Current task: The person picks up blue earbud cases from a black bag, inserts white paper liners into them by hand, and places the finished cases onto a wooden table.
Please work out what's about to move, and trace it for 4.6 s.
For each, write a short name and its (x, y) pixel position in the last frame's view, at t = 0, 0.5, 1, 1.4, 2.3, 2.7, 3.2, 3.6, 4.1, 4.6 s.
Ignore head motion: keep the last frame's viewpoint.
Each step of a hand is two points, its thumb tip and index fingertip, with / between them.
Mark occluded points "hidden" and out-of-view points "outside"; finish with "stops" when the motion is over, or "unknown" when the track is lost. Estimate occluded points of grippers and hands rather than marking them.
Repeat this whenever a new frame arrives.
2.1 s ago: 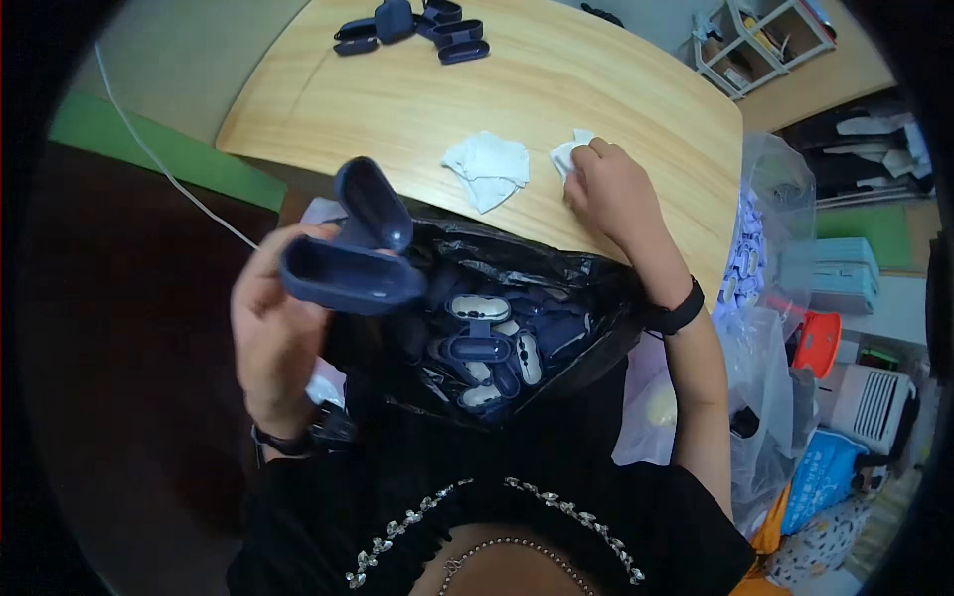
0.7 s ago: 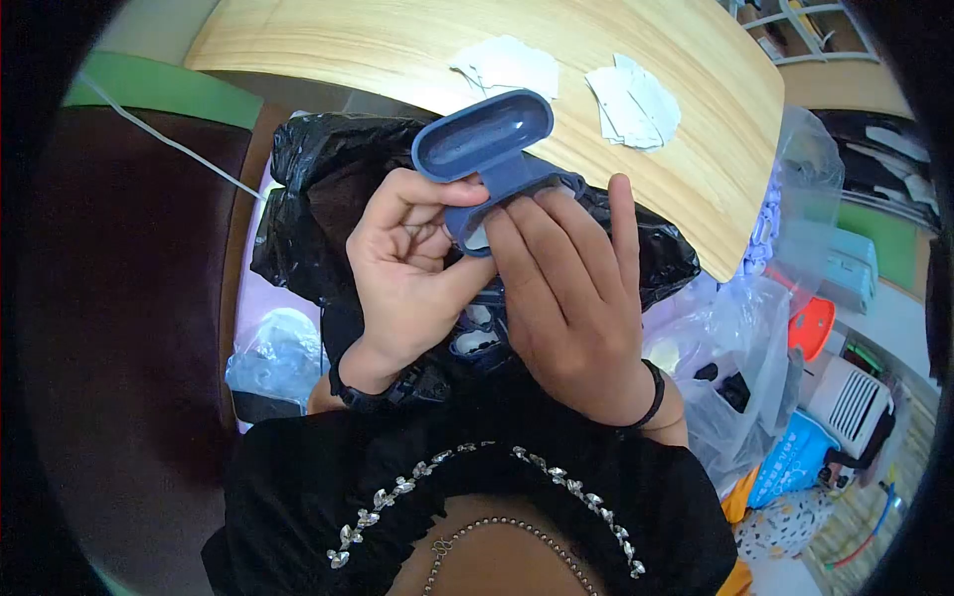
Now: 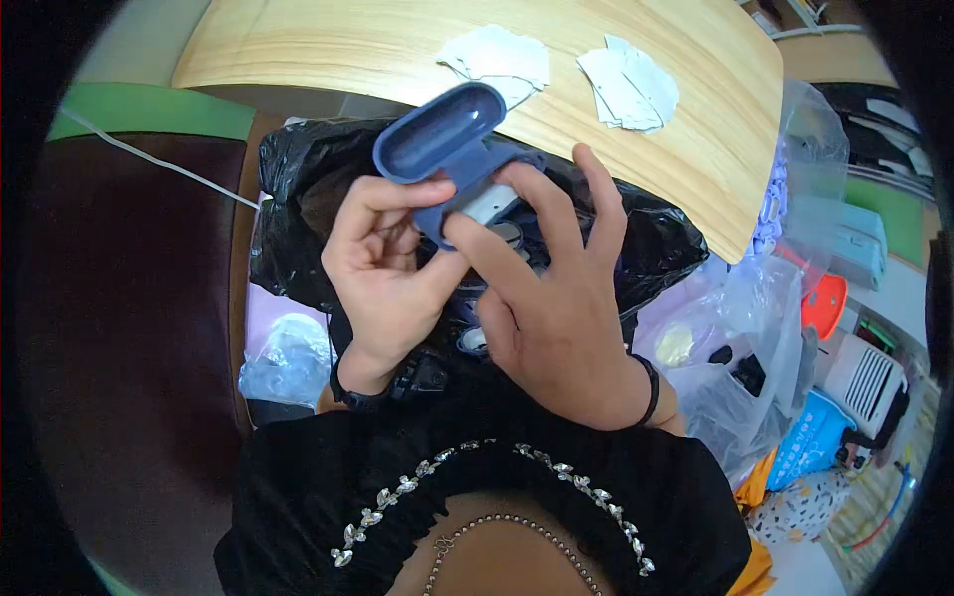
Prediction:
blue earbud case: (459, 167) (463, 273) (454, 262) (459, 253) (480, 251) (479, 253) (469, 241) (456, 231) (451, 244) (418, 273)
white paper liner: (489, 204) (442, 319) hidden hidden hidden hidden hidden hidden hidden hidden
white paper liner: hidden (495, 60) (506, 53) (492, 257) (469, 291) (485, 275) (481, 249) (464, 237) (464, 247) (428, 279)
left hand: (465, 230)/(430, 182) (382, 313)/(447, 219) (403, 194)/(490, 201) (448, 204)/(519, 208) (471, 200)/(536, 219) (473, 201)/(536, 216) (451, 191)/(515, 198) (425, 187)/(490, 184) (423, 198)/(490, 192) (392, 231)/(454, 224)
right hand: (507, 283)/(461, 227) (508, 82)/(507, 63) (528, 59)/(530, 55) (513, 307)/(499, 288) (510, 304)/(481, 271) (512, 310)/(478, 280) (508, 311)/(471, 280) (509, 291)/(463, 268) (493, 311)/(451, 283) (457, 336)/(424, 315)

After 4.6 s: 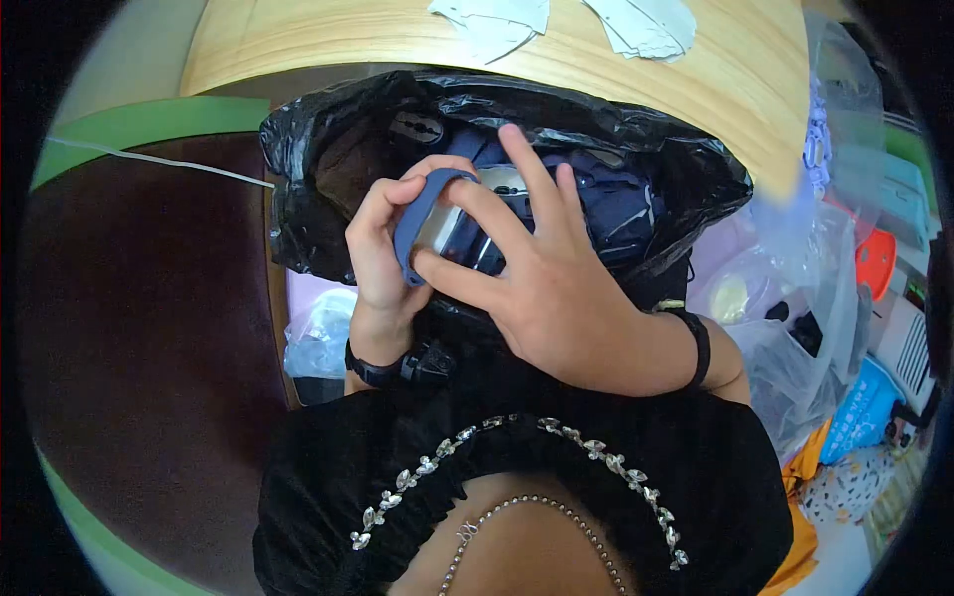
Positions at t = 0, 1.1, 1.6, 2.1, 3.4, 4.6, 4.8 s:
blue earbud case: hidden outside outside (380, 28) (464, 87) (435, 186) (428, 173)
white paper liner: hidden (640, 2) (654, 0) outside (472, 149) hidden hidden
white paper liner: hidden hidden hidden hidden hidden outside (450, 143)
left hand: (397, 182)/(464, 167) outside outside (328, 72)/(362, 36) (462, 179)/(419, 85) (332, 157)/(429, 157) (369, 126)/(442, 151)
right hand: (477, 286)/(439, 266) (650, 32)/(660, 5) (672, 23)/(672, 18) outside (516, 198)/(455, 162) outside (501, 174)/(468, 149)

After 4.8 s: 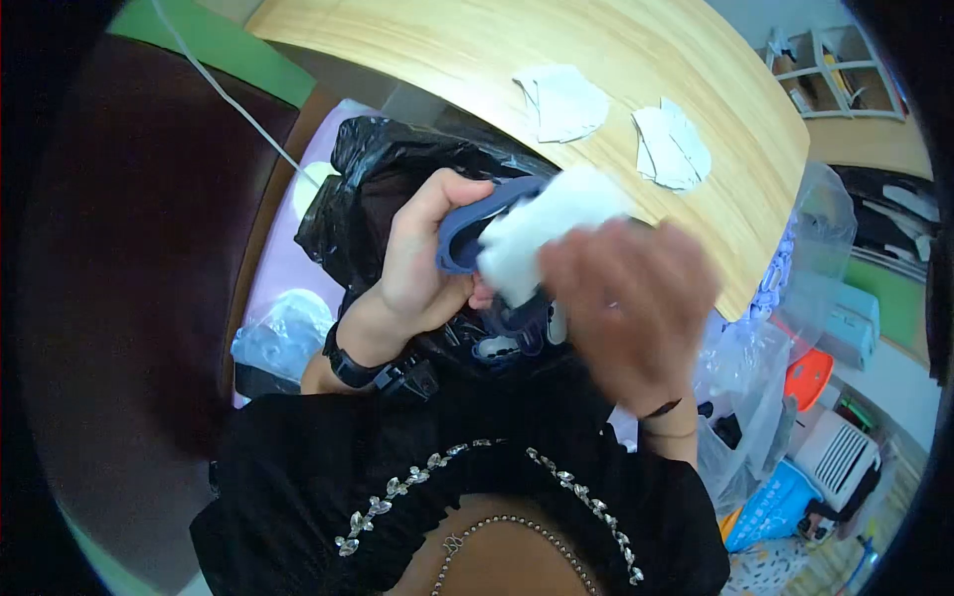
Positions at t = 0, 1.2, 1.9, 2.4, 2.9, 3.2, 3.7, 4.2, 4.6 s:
blue earbud case: (480, 226) (548, 293) stops
blue earbud case: outside outside outside (535, 153) (539, 238) (538, 240) (516, 219) (460, 197) (473, 222)
white paper liner: (549, 226) (553, 303) hidden hidden hidden hidden hidden hidden hidden
white paper liner: hidden hidden (686, 144) (573, 250) (567, 293) (533, 293) (522, 267) (469, 233) hidden
left hand: (463, 171)/(520, 221) outside/(380, 7) outside (555, 266)/(540, 136) (592, 319)/(574, 191) (579, 296)/(565, 191) (563, 281)/(537, 170) (486, 242)/(459, 196) (420, 226)/(475, 183)
right hand: (568, 261)/(557, 236) (607, 296)/(606, 274) (700, 158)/(698, 157) (617, 297)/(625, 268) (577, 350)/(580, 324) (549, 350)/(551, 306) (537, 301)/(529, 281) (575, 194)/(592, 147) (548, 108)/(573, 106)

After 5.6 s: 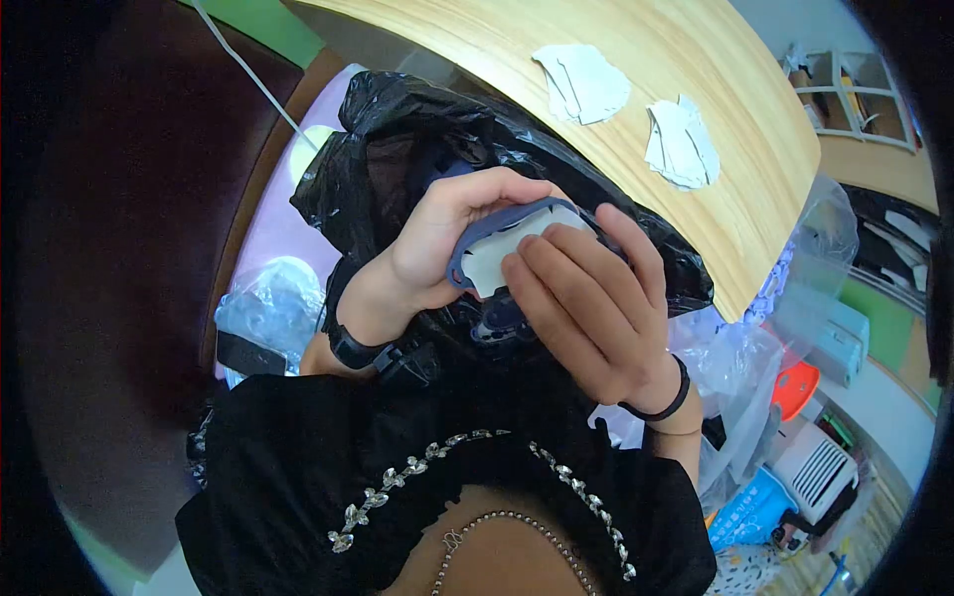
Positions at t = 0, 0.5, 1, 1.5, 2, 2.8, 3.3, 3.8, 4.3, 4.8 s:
blue earbud case: (504, 235) (509, 236) (513, 227) (510, 256) (552, 278) (552, 278) hidden hidden hidden hidden
blue earbud case: hidden hidden hidden hidden outside outside (546, 174) (550, 159) (471, 125) (478, 176)
white paper liner: (511, 249) (497, 262) (536, 234) (535, 261) hidden hidden hidden hidden hidden hidden
white paper liner: hidden hidden hidden hidden (698, 141) (779, 174) (614, 267) (577, 220) (505, 165) hidden
left hand: (529, 170)/(576, 204) (520, 185)/(559, 222) (537, 167)/(581, 205) (554, 209)/(560, 223) outside outside (546, 296)/(533, 183) (551, 237)/(538, 155) (507, 192)/(476, 110) (431, 189)/(488, 105)
right hand: (540, 303)/(522, 271) (533, 306)/(526, 260) (542, 291)/(508, 255) (534, 321)/(502, 279) (704, 162)/(714, 153) (795, 187)/(791, 180) (610, 335)/(625, 308) (572, 288)/(593, 239) (614, 227)/(624, 185) (582, 85)/(605, 91)

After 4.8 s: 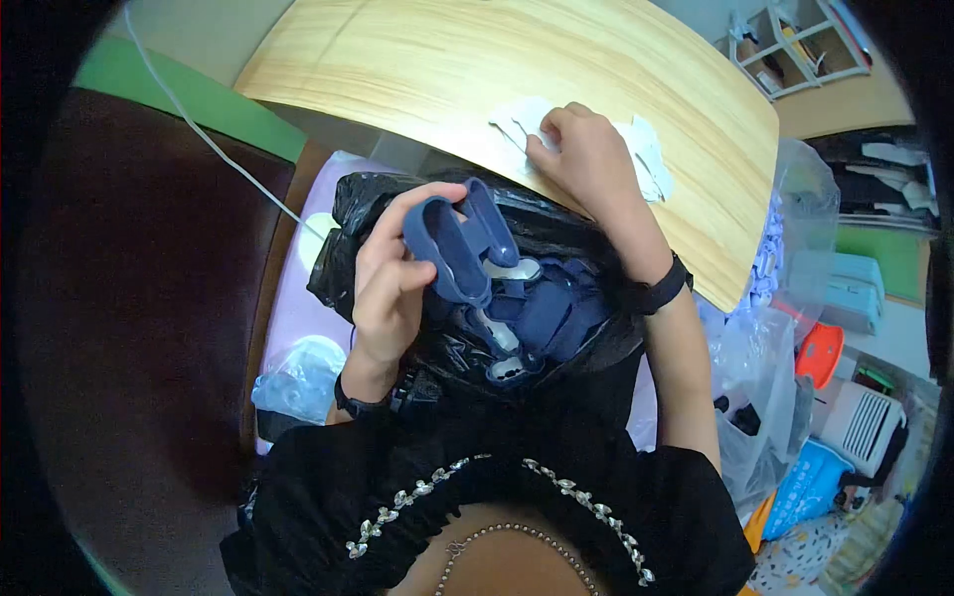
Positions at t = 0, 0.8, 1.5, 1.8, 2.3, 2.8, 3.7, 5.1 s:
blue earbud case: (461, 243) (533, 202) (543, 215) (525, 234) (534, 229) (509, 224) (546, 252) (546, 252)
blue earbud case: hidden hidden hidden hidden hidden hidden outside (369, 268)
white paper liner: (534, 122) (543, 123) (639, 148) (558, 245) (545, 248) (526, 235) hidden hidden
white paper liner: hidden hidden hidden hidden hidden hidden (648, 150) (628, 238)
left hand: (420, 268)/(451, 187) (507, 164)/(553, 150) (518, 167)/(581, 153) (523, 188)/(586, 201) (515, 196)/(583, 204) (490, 192)/(558, 193) outside (303, 279)/(377, 226)
right hand: (532, 139)/(554, 137) (550, 129)/(549, 126) (656, 164)/(661, 139) (578, 290)/(574, 254) (555, 291)/(537, 265) (546, 298)/(508, 263) (666, 170)/(667, 163) (648, 233)/(646, 223)

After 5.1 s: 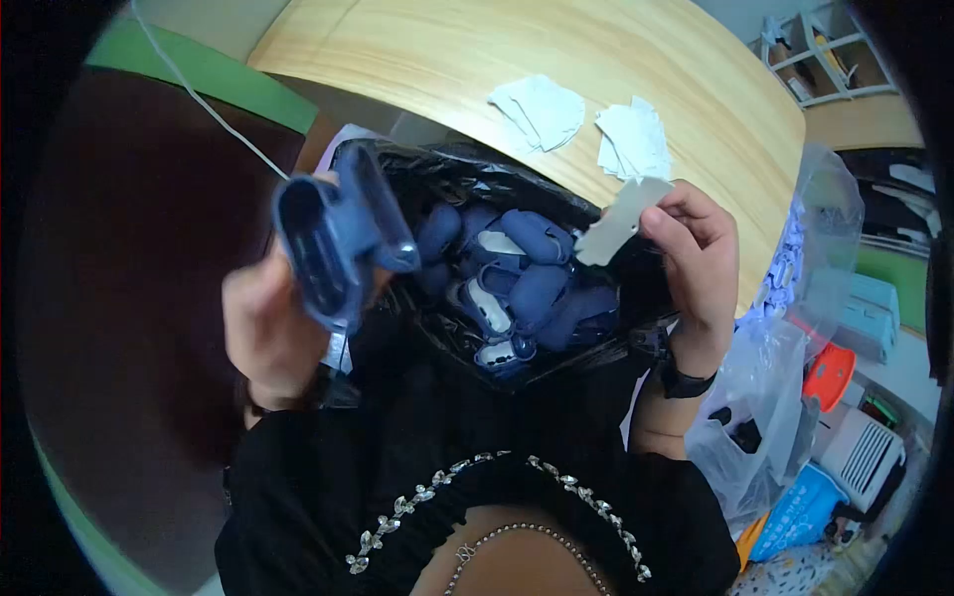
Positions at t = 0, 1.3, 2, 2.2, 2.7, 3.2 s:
blue earbud case: (343, 235) (484, 203) (460, 184) (452, 182) (442, 214) (453, 140)
white paper liner: (622, 221) (504, 236) (477, 212) (472, 209) (464, 243) hidden
white paper liner: hidden hidden hidden hidden (531, 98) (545, 114)
left hand: (256, 239)/(343, 192) (533, 247)/(527, 182) (518, 216)/(496, 158) (507, 212)/(483, 155) (464, 271)/(447, 211) (450, 146)/(488, 133)
right hand: (644, 217)/(643, 206) (509, 293)/(497, 257) (502, 273)/(470, 234) (489, 263)/(466, 230) (527, 111)/(550, 98) (550, 105)/(554, 103)

